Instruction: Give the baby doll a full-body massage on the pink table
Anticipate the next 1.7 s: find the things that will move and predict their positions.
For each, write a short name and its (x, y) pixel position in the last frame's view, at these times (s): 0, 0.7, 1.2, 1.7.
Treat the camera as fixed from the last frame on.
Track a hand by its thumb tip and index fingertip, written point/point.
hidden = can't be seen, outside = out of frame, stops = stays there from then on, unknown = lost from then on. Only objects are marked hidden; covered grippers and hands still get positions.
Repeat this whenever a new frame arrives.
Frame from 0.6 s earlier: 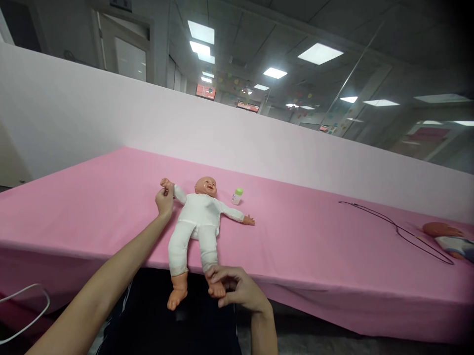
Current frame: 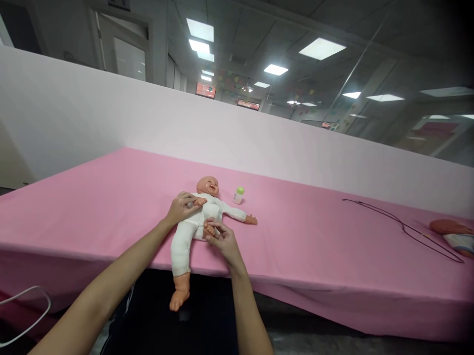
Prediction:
left hand: (199, 204)/(200, 201) (165, 193)/(152, 186) (188, 189)/(179, 178) (211, 187)/(194, 180)
right hand: (204, 239)/(207, 226) (225, 337)/(204, 301) (242, 258)/(231, 261) (218, 199)/(213, 206)

